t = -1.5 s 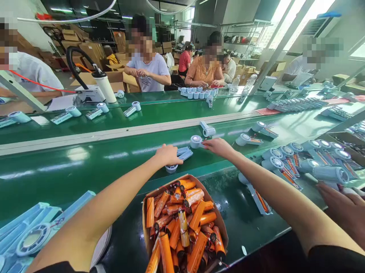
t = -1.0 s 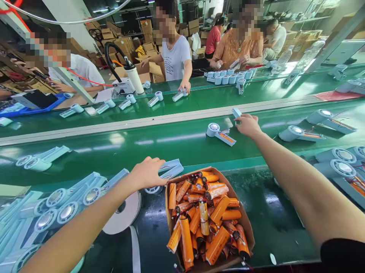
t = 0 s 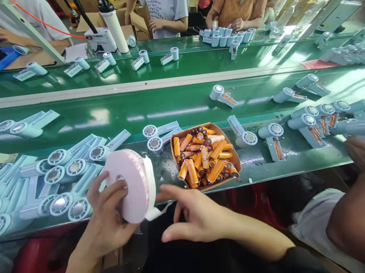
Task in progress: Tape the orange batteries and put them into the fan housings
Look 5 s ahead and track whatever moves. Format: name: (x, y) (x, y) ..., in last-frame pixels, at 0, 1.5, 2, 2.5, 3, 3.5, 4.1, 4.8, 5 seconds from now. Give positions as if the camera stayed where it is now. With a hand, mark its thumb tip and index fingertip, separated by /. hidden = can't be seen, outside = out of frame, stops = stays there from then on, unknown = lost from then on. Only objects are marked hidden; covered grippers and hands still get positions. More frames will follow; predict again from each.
white tape roll: (130, 186) (146, 186) (147, 241) (137, 208) (134, 226) hidden hidden (105, 212) (118, 201)
light blue fan housing: (242, 133) (242, 133) (242, 133) (242, 133) (234, 130) (220, 135) (219, 135) (217, 96) (234, 101)
orange battery: hidden (205, 165) (206, 177) outside outside (259, 134) (234, 134) hidden hidden
left hand: (133, 202)/(126, 184) (141, 192)/(155, 176) (156, 206)/(167, 194) (139, 190)/(139, 176) (245, 144)/(239, 136) (230, 139)/(229, 133) (227, 127)/(226, 127) (135, 197)/(136, 183) (131, 216)/(135, 198)
right hand: (161, 244)/(158, 202) (197, 174)/(192, 146) (198, 191)/(187, 174) outside outside (253, 140)/(253, 127) (238, 141)/(232, 134) (216, 91)/(218, 91) (196, 113)/(195, 109)

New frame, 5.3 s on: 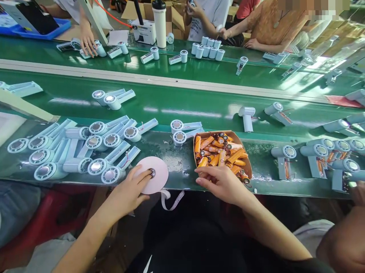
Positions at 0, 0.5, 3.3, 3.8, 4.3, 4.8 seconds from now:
white tape roll: (151, 174) (131, 155) hidden (175, 159) (182, 170) (184, 174)
left hand: (146, 190)/(153, 177) (151, 170)/(141, 154) unknown
right hand: (194, 181)/(190, 176) (186, 205)/(183, 196) (250, 217)/(250, 231) (228, 171)/(222, 168) (228, 180)/(227, 152) (234, 172)/(233, 158)

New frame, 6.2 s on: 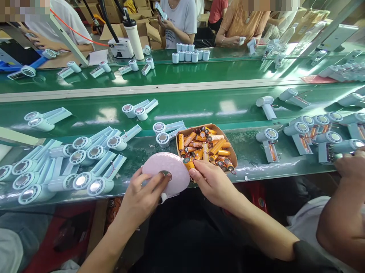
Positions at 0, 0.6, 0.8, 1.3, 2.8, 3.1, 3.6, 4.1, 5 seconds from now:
white tape roll: (165, 174) (144, 168) (142, 167) (142, 167) (142, 167) (143, 167) (158, 170) (155, 172) (179, 164)
light blue fan housing: (167, 127) (167, 127) (169, 127) hidden (202, 102) stops
orange battery: (190, 165) (260, 116) (226, 137) (215, 103) hidden hidden hidden hidden hidden
orange battery: hidden hidden hidden hidden hidden hidden (200, 161) (187, 166) (206, 153)
left hand: (157, 183)/(169, 178) (147, 187)/(150, 170) (163, 132)/(163, 132) unknown
right hand: (192, 169)/(187, 171) (259, 117)/(260, 105) (228, 140)/(230, 123) (214, 105)/(215, 96) (207, 137)/(202, 133) (209, 137)/(208, 138) (192, 166)/(190, 157) (181, 181)/(178, 159) (201, 156)/(203, 144)

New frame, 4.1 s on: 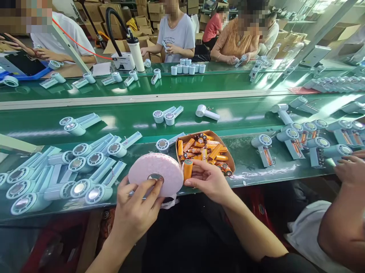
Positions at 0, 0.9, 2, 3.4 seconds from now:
white tape roll: (156, 177) (179, 169) (146, 174) (146, 174)
light blue fan housing: (169, 142) (169, 142) (170, 139) (168, 125)
orange battery: (188, 170) (203, 158) (236, 161) (173, 126)
left hand: (160, 190)/(162, 180) (185, 185)/(178, 169) (167, 147)/(167, 145) (170, 121)/(168, 119)
right hand: (182, 185)/(179, 164) (200, 160)/(202, 149) (239, 163)/(243, 146) (166, 131)/(168, 127)

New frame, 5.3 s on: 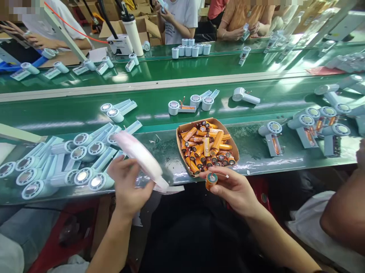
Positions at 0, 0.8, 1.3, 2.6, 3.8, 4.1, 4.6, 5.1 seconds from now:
white tape roll: hidden (175, 171) (140, 159) hidden (139, 164) (151, 163) (157, 152) (166, 158)
light blue fan housing: (210, 100) (210, 100) (210, 100) (232, 115) (248, 102) stops
orange battery: (211, 181) (215, 162) (290, 149) (244, 110) (257, 99) stops
right hand: (212, 191)/(206, 172) (210, 161)/(208, 151) (293, 149)/(301, 134) (235, 116)/(232, 112) (203, 125)/(198, 124) (167, 209)/(170, 206) (201, 146)/(203, 142) (203, 158)/(198, 150)

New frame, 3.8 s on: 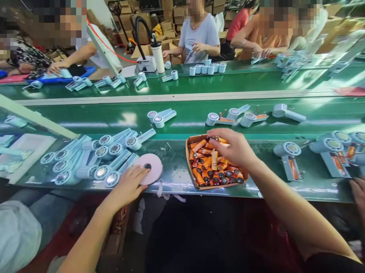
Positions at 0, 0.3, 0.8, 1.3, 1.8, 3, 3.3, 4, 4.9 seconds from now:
white tape roll: (148, 168) (159, 169) (166, 159) (174, 166) (180, 164) (150, 162) (144, 162) (144, 162) (153, 165)
light blue fan housing: (238, 112) (238, 112) (238, 112) (238, 112) (238, 112) (270, 101) (255, 111) (226, 123) (221, 119)
orange battery: hidden hidden hidden (220, 165) (225, 176) (275, 161) (287, 162) (227, 125) (232, 124)
left hand: (144, 183)/(149, 171) (150, 182)/(156, 169) (163, 176)/(165, 161) (163, 182)/(180, 169) (173, 175)/(189, 171) (268, 112)/(265, 107) (230, 117)/(237, 117) (223, 124)/(221, 121) (156, 173)/(161, 162)
right hand: (211, 139)/(207, 137) (169, 216)/(172, 214) (208, 158)/(211, 155) (208, 170)/(204, 162) (209, 180)/(209, 176) (265, 164)/(266, 156) (272, 167)/(274, 162) (225, 127)/(222, 122) (219, 128)/(218, 126)

